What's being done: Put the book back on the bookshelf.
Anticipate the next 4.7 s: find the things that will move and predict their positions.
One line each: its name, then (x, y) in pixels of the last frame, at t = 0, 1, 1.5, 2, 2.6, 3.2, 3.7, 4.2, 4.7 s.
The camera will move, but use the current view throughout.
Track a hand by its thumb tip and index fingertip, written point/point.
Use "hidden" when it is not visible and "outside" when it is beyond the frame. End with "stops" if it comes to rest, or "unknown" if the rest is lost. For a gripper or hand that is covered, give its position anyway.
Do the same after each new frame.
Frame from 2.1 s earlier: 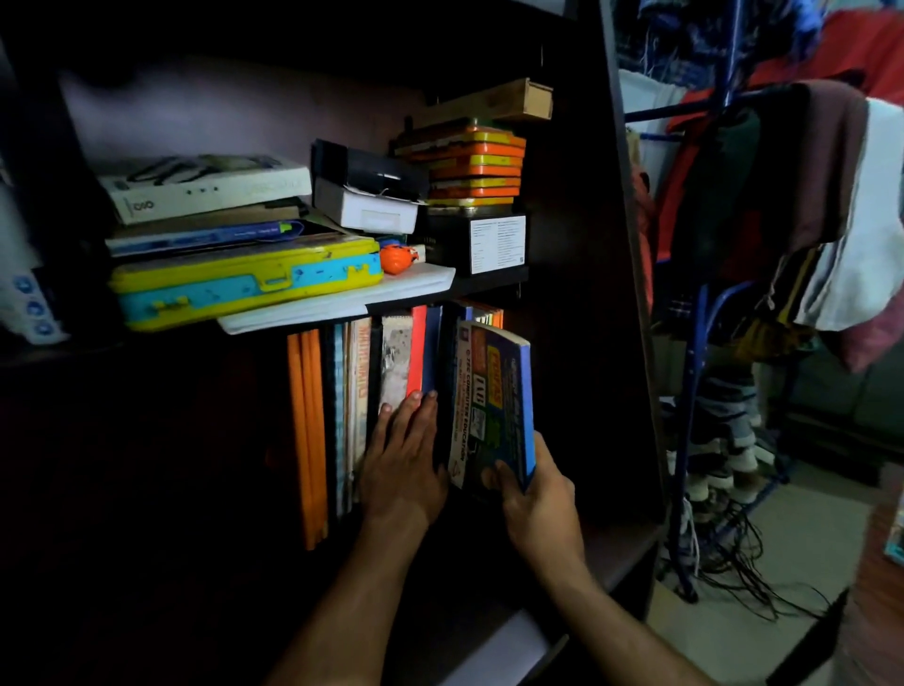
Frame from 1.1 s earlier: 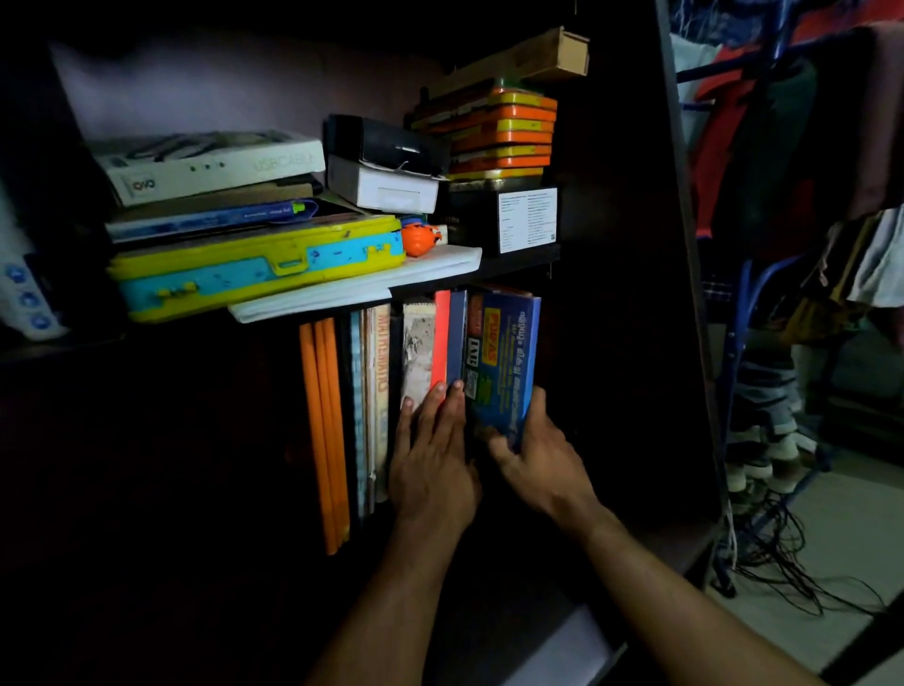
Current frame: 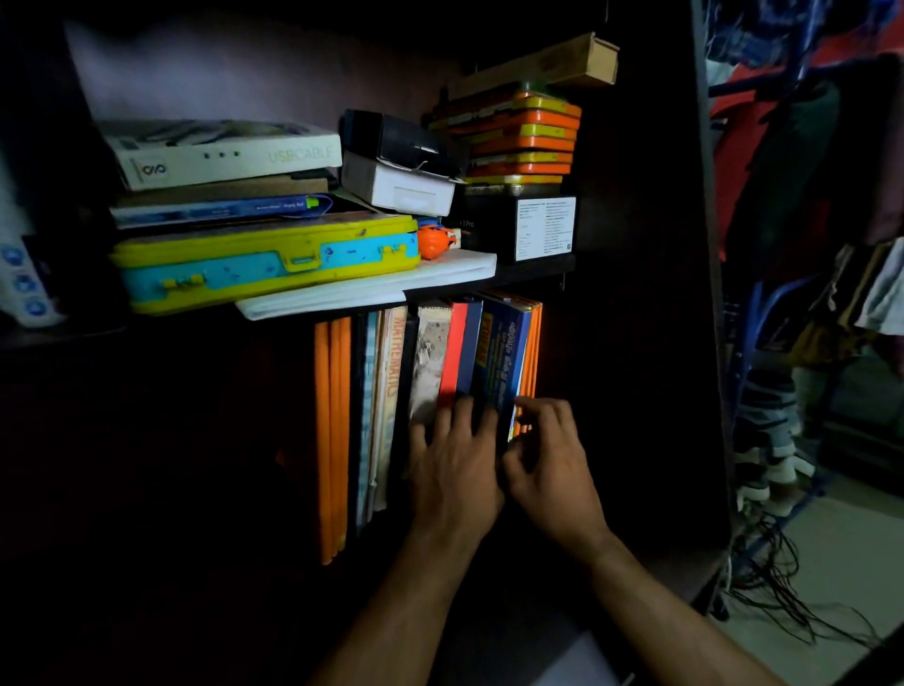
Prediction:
yellow notebook: hidden hidden hidden hidden hidden (561, 645) (527, 616) (463, 548) (489, 571)
blue notebook: hidden hidden hidden hidden hidden (702, 652) outside stops
left hand: (505, 452)/(489, 397) (522, 532)/(517, 462) outside unknown
right hand: (509, 450)/(509, 401) (530, 522)/(525, 452) outside unknown

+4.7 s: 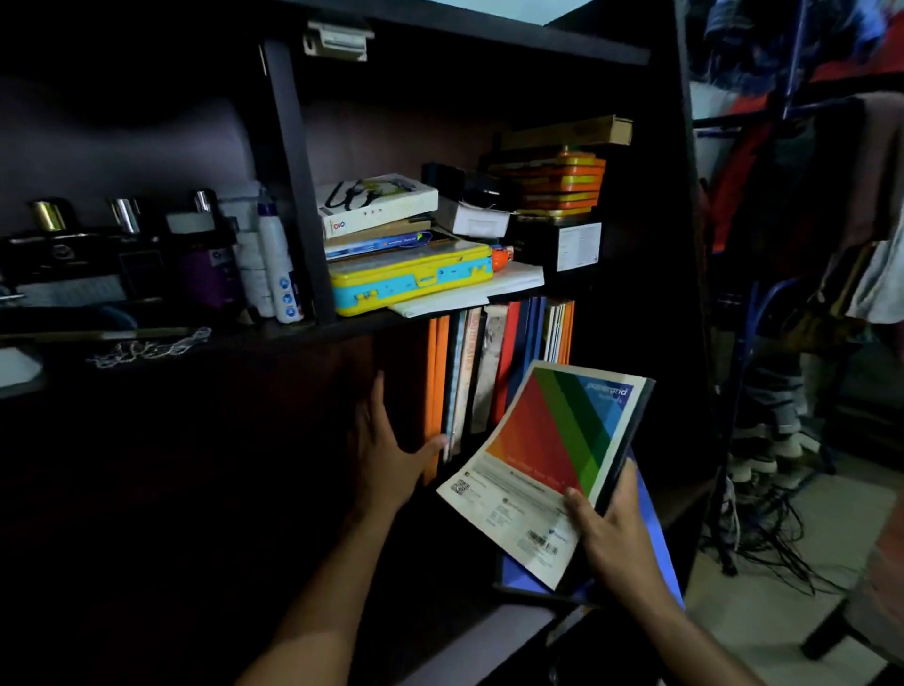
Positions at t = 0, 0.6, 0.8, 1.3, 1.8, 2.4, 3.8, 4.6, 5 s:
yellow notebook: (548, 467) (518, 465) (502, 463) (446, 429) (443, 399) (443, 376) (450, 384) (450, 384) hidden
blue notebook: (621, 545) (621, 545) (621, 545) (621, 545) (621, 545) (621, 545) (558, 525) (563, 512) (530, 461)
bunch of orange and other notebooks: (439, 389) (430, 381) (411, 382) (374, 383) (410, 384) (417, 384) (438, 379) (440, 394) (438, 380)
left hand: (445, 440)/(379, 378) (435, 426)/(395, 372) (417, 434)/(378, 369) (390, 412)/(334, 367) (427, 439)/(381, 369) (437, 419)/(384, 367) (440, 419)/(409, 392) (529, 522)/(549, 449) (446, 439)/(434, 401)
right hand: (572, 487)/(591, 452) (552, 492)/(568, 445) (536, 500)/(558, 437) (483, 447)/(497, 390) (464, 431)/(478, 381) (433, 440)/(432, 419) (504, 562)/(522, 503) (510, 455)/(543, 425) (563, 436)/(572, 392)

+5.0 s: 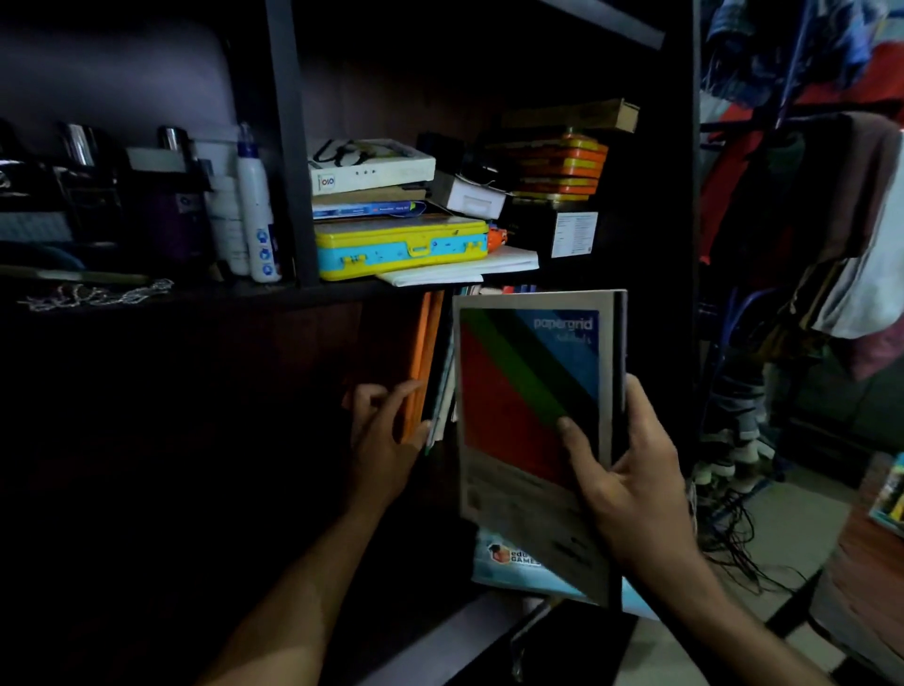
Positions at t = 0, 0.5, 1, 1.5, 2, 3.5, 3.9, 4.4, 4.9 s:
blue notebook: (540, 438) (513, 465) (479, 451) (443, 393) (423, 379) hidden hidden hidden hidden
teal checked notebook: (530, 569) (530, 569) (530, 569) (530, 569) (530, 569) (515, 410) (536, 452) (549, 420) (530, 414)
bunch of orange and other notebooks: (424, 361) (421, 361) (379, 355) (391, 360) (398, 360) (426, 354) (426, 354) (430, 352) (401, 348)
left hand: (427, 424)/(417, 384) (417, 428)/(384, 365) (385, 417)/(340, 344) (391, 407)/(345, 348) (411, 408)/(367, 360) (462, 451)/(455, 411) (469, 416)/(466, 401) (450, 447)/(454, 388) (412, 432)/(417, 407)
right hand: (561, 421)/(574, 374) (536, 468)/(556, 395) (510, 449)/(511, 380) (441, 417)/(468, 370) (424, 415)/(442, 392) (535, 471)/(509, 417) (542, 467)/(562, 415) (553, 437)/(580, 406) (517, 478)/(533, 437)

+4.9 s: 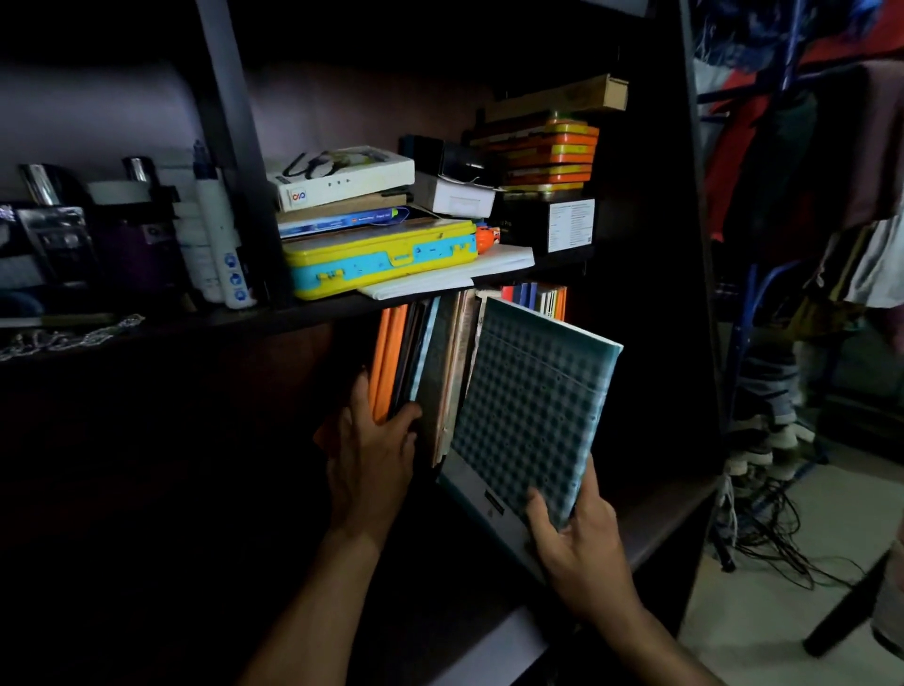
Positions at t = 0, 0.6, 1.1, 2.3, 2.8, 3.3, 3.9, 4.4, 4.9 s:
teal checked notebook: (525, 431) (469, 401) (453, 377) (440, 374) (403, 385) (186, 454) outside outside outside
bunch of orange and other notebooks: (397, 362) (392, 364) (404, 406) (413, 391) (371, 388) (134, 486) outside outside outside
mathematics textbook: (455, 371) hidden hidden (456, 349) (419, 363) (228, 437) outside outside outside
left hand: (415, 449)/(418, 422) (401, 433)/(402, 396) (342, 398)/(328, 400) (386, 404)/(372, 388) (379, 405)/(346, 380) (142, 479)/(114, 477) outside outside outside
right hand: (528, 494)/(539, 449) (487, 447)/(492, 393) (430, 419)/(450, 385) (419, 424)/(465, 367) (381, 427)/(411, 365) (191, 545)/(216, 410) outside/(5, 549) outside outside

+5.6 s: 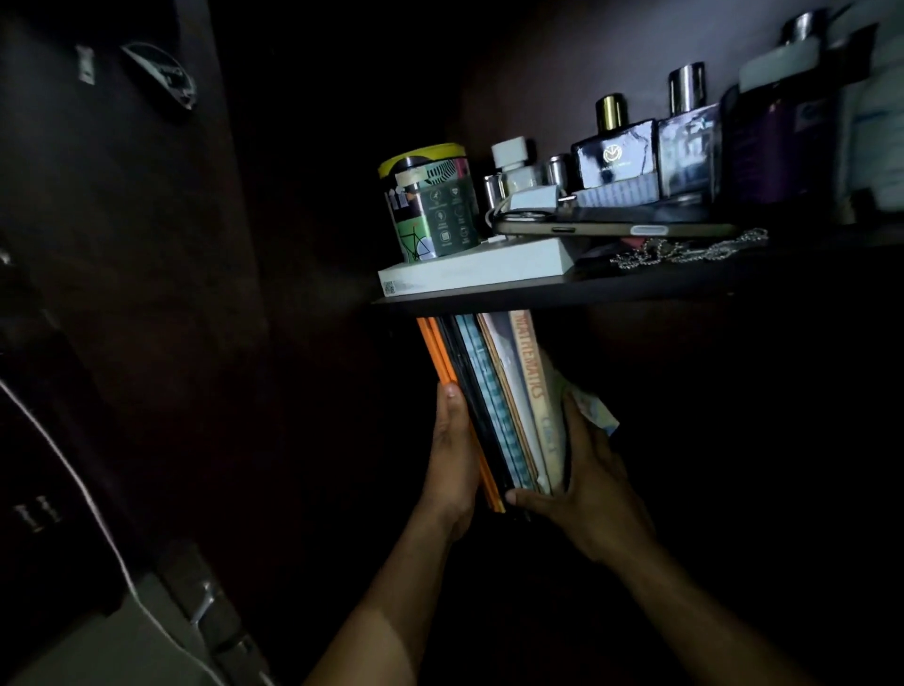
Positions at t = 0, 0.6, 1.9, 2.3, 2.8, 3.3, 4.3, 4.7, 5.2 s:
teal checked notebook: (499, 400) (494, 403) (495, 404) (495, 403) (510, 409) stops
mathematics textbook: (547, 400) (553, 398) (549, 399) (548, 398) (590, 411) (632, 420) (582, 409) (594, 429) (594, 429)
left hand: (458, 385)/(460, 374) (477, 337)/(469, 334) (473, 396)/(470, 402) (461, 392)/(481, 400) (521, 485)/(490, 464) (620, 574)/(575, 475) (617, 570)/(591, 486) (629, 583)/(593, 508) unknown
right hand: (505, 496)/(569, 390) (509, 471)/(590, 377) (504, 474)/(578, 387) (503, 476)/(584, 395) (572, 486)/(650, 396) (654, 388)/(685, 348) (599, 497)/(609, 439) (654, 563)/(676, 479) unknown

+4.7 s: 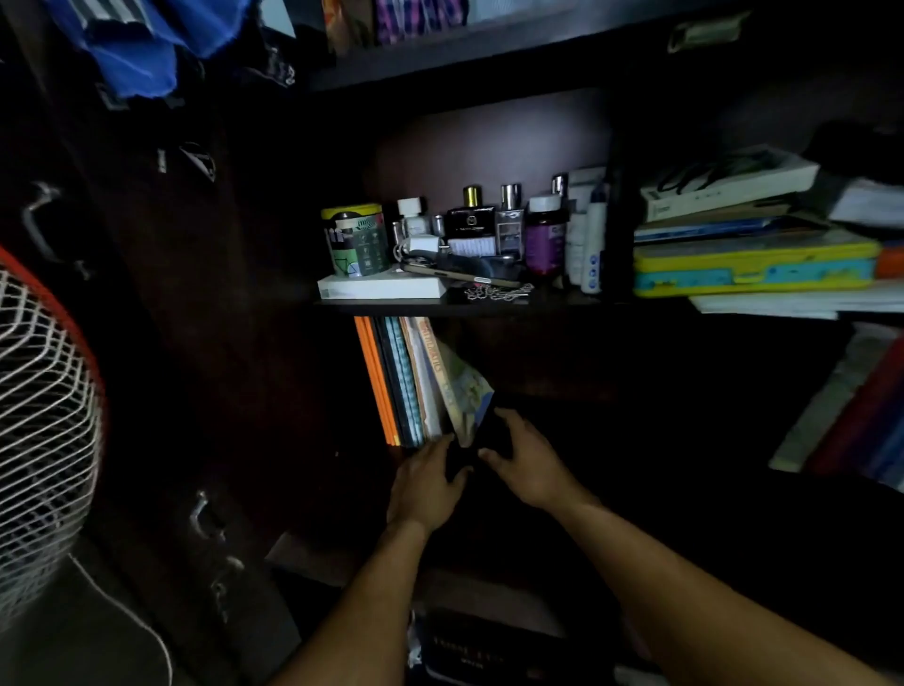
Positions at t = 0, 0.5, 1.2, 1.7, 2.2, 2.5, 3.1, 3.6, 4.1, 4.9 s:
left hand: (469, 467)/(453, 433) outside unknown
right hand: (480, 451)/(495, 411) outside unknown

